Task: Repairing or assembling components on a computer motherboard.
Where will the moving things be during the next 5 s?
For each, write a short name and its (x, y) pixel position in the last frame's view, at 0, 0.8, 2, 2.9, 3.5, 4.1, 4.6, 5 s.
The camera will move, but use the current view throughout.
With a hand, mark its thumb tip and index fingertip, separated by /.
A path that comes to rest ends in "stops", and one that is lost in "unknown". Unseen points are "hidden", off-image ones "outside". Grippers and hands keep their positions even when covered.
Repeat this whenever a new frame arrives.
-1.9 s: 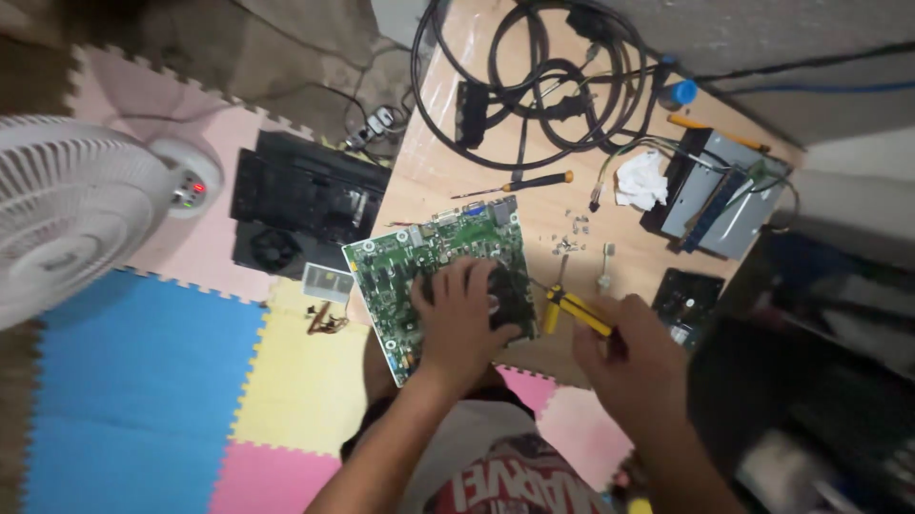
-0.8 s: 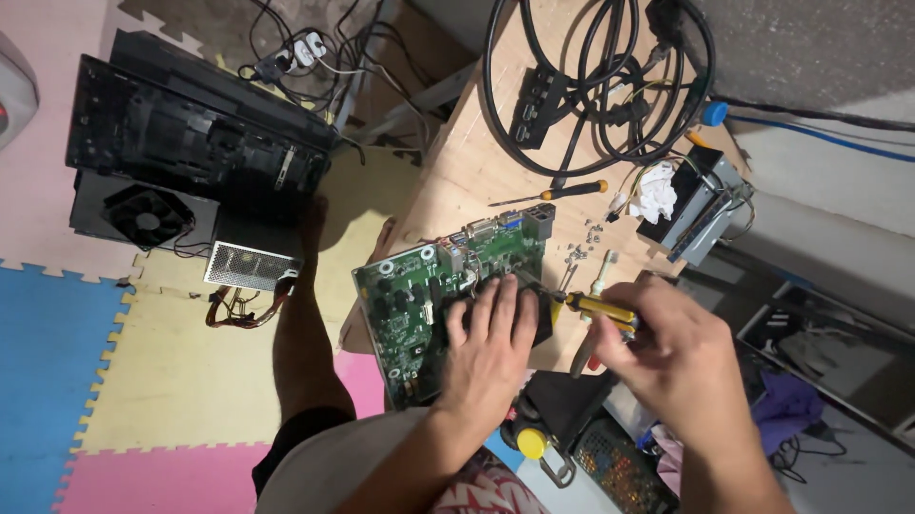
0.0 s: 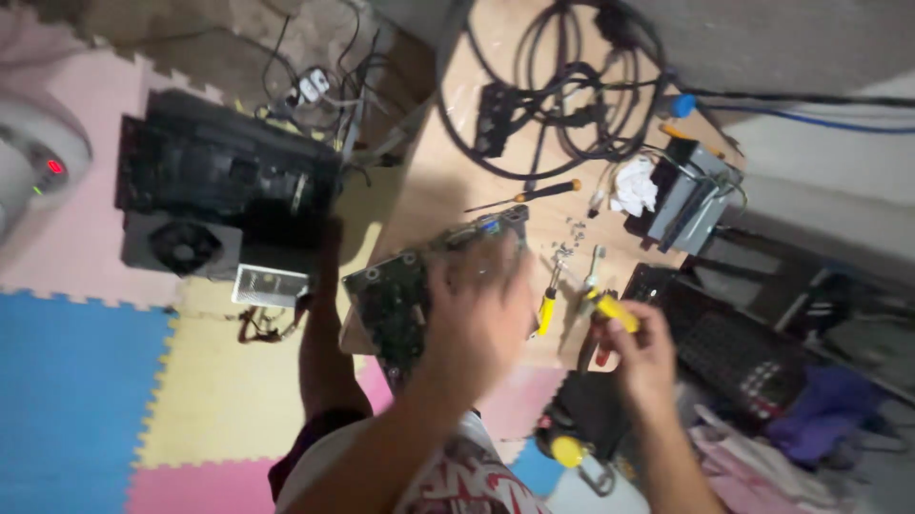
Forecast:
green motherboard with CPU cooler: (432, 297) (490, 331) (520, 453) (505, 424) (512, 416) (521, 413) (515, 411) (489, 395)
yellow and black striped screwdriver: (600, 301) (574, 290) (573, 314) stops
left hand: (533, 298)/(522, 250) (464, 291)/(494, 257) (515, 413)/(510, 355) (516, 406)/(527, 378) (521, 409)/(525, 373) (532, 414)/(533, 375) (522, 413)/(524, 375) outside
right hand: (614, 322)/(618, 309) (577, 314)/(589, 304) (523, 412)/(532, 334) (535, 378)/(545, 375) (538, 379)/(548, 376) (538, 388)/(549, 373) (532, 386)/(543, 375) (524, 364)/(537, 360)

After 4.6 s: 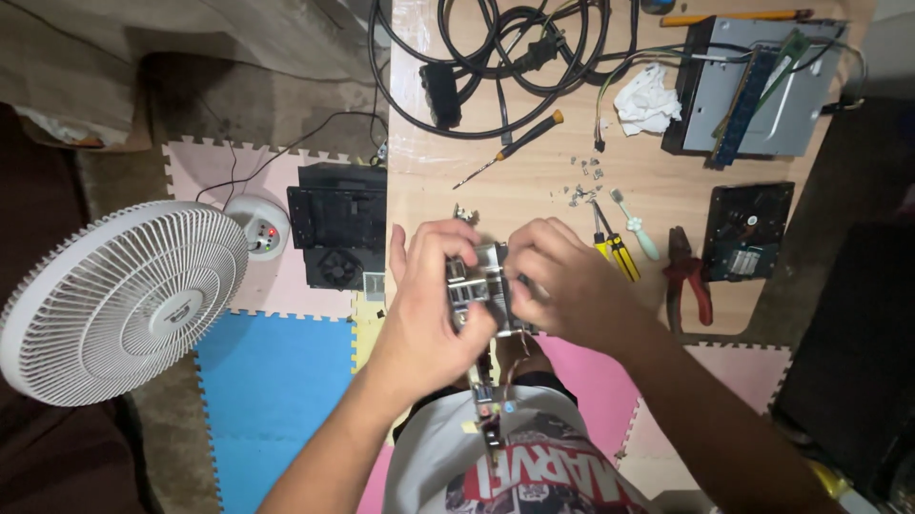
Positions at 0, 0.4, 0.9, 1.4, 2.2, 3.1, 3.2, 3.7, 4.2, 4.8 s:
green motherboard with CPU cooler: (482, 307) (471, 303) (443, 328) (454, 327) (460, 307) (456, 305) (454, 305) (446, 306) (459, 299) (457, 308)
left hand: (484, 305)/(467, 260) (545, 435)/(541, 404) (449, 251)/(437, 189) (468, 270)/(466, 247) (528, 381)/(526, 341) (475, 380)/(471, 319) (472, 380)/(472, 319) (469, 370)/(470, 309) (469, 373)/(474, 309) (465, 382)/(474, 322)
right hand: (515, 291)/(516, 274) (509, 273)/(511, 262) (483, 273)/(486, 250) (500, 282)/(492, 244) (505, 280)/(501, 247) (504, 282)/(499, 256) (505, 282)/(500, 256) (495, 289)/(494, 261) (499, 294)/(507, 284) (493, 296)/(498, 285)

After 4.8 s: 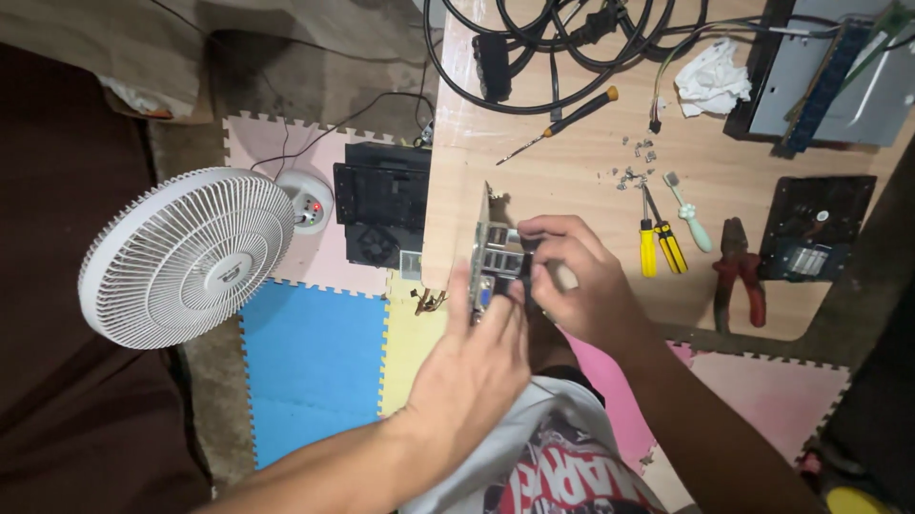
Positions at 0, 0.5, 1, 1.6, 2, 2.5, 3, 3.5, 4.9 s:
green motherboard with CPU cooler: (496, 277) (483, 280) (481, 280) (479, 279) (479, 271) stops
thin black and orange screwdriver: (556, 127) (556, 127) (556, 127) (556, 127) (556, 127) (556, 127) (565, 130) (605, 303) (600, 272)
left hand: (499, 353)/(512, 293) (492, 346)/(504, 279) (492, 345)/(505, 274) (484, 342)/(499, 272) (492, 339)/(501, 278) (486, 334)/(498, 266) (489, 334)/(501, 260) (481, 333)/(499, 257) (471, 339)/(490, 271)
right hand: (533, 268)/(540, 256) (529, 276)/(530, 259) (526, 275)/(531, 263) (522, 272)/(527, 258) (521, 269)/(527, 258) (576, 181)/(571, 173) (577, 141)/(565, 121) (607, 324)/(607, 300) (608, 287)/(603, 277)

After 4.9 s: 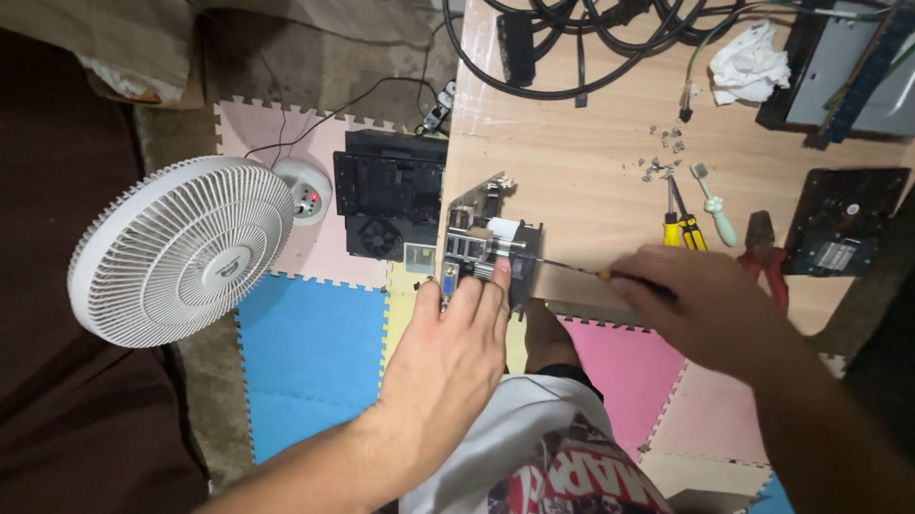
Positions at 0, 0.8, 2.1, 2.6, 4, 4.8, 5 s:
green motherboard with CPU cooler: (476, 268) (485, 271) (499, 274) (494, 274) (490, 270) (483, 284) (482, 284)
left hand: (471, 344)/(492, 272) (488, 346)/(494, 286) (494, 353)/(515, 274) (494, 343)/(508, 268) (492, 342)/(509, 266) (517, 344)/(450, 258) (501, 338)/(447, 243)
right hand: (618, 291)/(613, 279) (622, 300)/(625, 287) (650, 282)/(630, 272) (640, 291)/(625, 276) (641, 302)/(625, 271) (630, 288)/(627, 264) (630, 265)/(625, 251)

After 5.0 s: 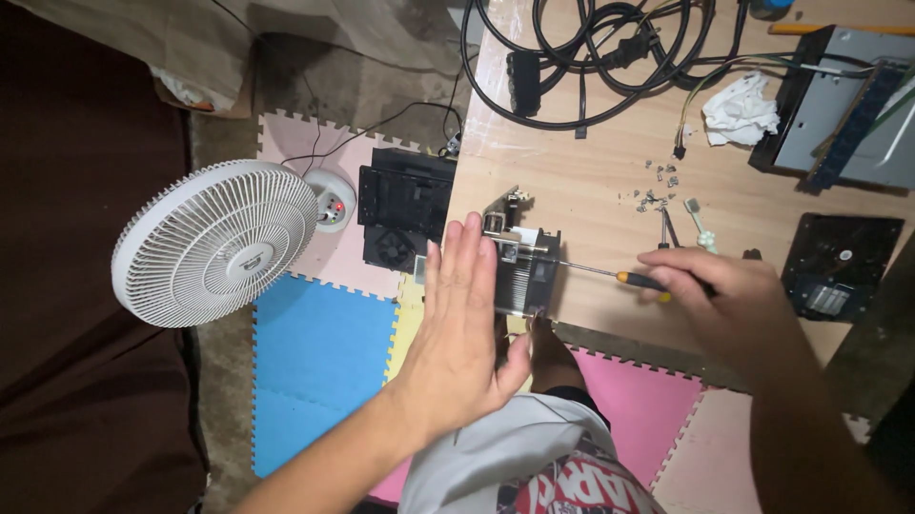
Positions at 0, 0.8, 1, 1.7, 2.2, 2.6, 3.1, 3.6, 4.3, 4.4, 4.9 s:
green motherboard with CPU cooler: (510, 283) (495, 285) stops
thin black and orange screwdriver: (632, 278) (628, 257) (625, 260) (628, 255) (623, 262) (619, 263) (617, 263) (617, 257) (619, 261) (620, 265) (612, 261)
left hand: (523, 338)/(482, 240) (477, 307)/(452, 215) (477, 306)/(452, 215) (479, 305)/(457, 214) (475, 314)/(455, 220) (474, 311)/(455, 219) (473, 307)/(455, 215) (475, 308)/(455, 216) (478, 288)/(475, 205) (475, 290)/(477, 205) (478, 292)/(476, 197)
right hand: (651, 278)/(647, 265) (668, 272)/(675, 242) (669, 262)/(666, 249) (670, 267)/(666, 250) (661, 275)/(658, 258) (655, 275)/(653, 262) (656, 266)/(652, 264) (649, 277)/(649, 256) (665, 274)/(601, 256) (657, 273)/(603, 258) (631, 283)/(603, 258)

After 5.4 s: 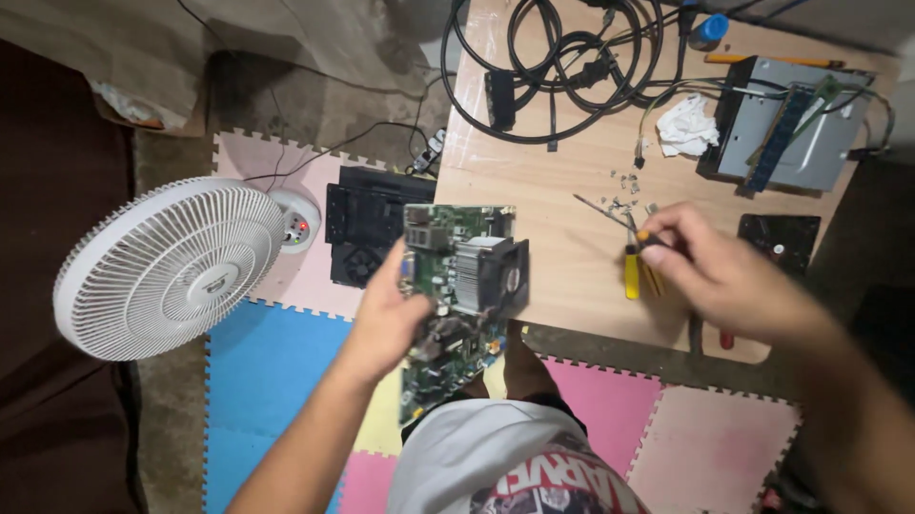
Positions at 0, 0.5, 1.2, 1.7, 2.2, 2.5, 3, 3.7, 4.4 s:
green motherboard with CPU cooler: (457, 303) (486, 281) (505, 267) (492, 276) (493, 271) (497, 256) (528, 263) (501, 266) (483, 253)
thin black and orange screwdriver: (640, 233) (546, 257) (558, 245) (574, 257) (575, 262) (632, 254) (690, 265) (570, 200) (606, 212)
left hand: (433, 301)/(441, 235) (440, 281)/(442, 222) (422, 250)/(403, 216) (488, 285)/(458, 245) (495, 310)/(461, 231) (499, 282)/(493, 209) (495, 277)/(452, 227) (501, 283)/(435, 287) (483, 282)/(424, 295)
right hand: (639, 265)/(627, 246) (535, 300)/(532, 228) (540, 285)/(555, 221) (582, 280)/(576, 248) (596, 283)/(590, 259) (639, 277)/(639, 259) (692, 298)/(691, 282) (588, 218)/(583, 205) (617, 219)/(615, 212)

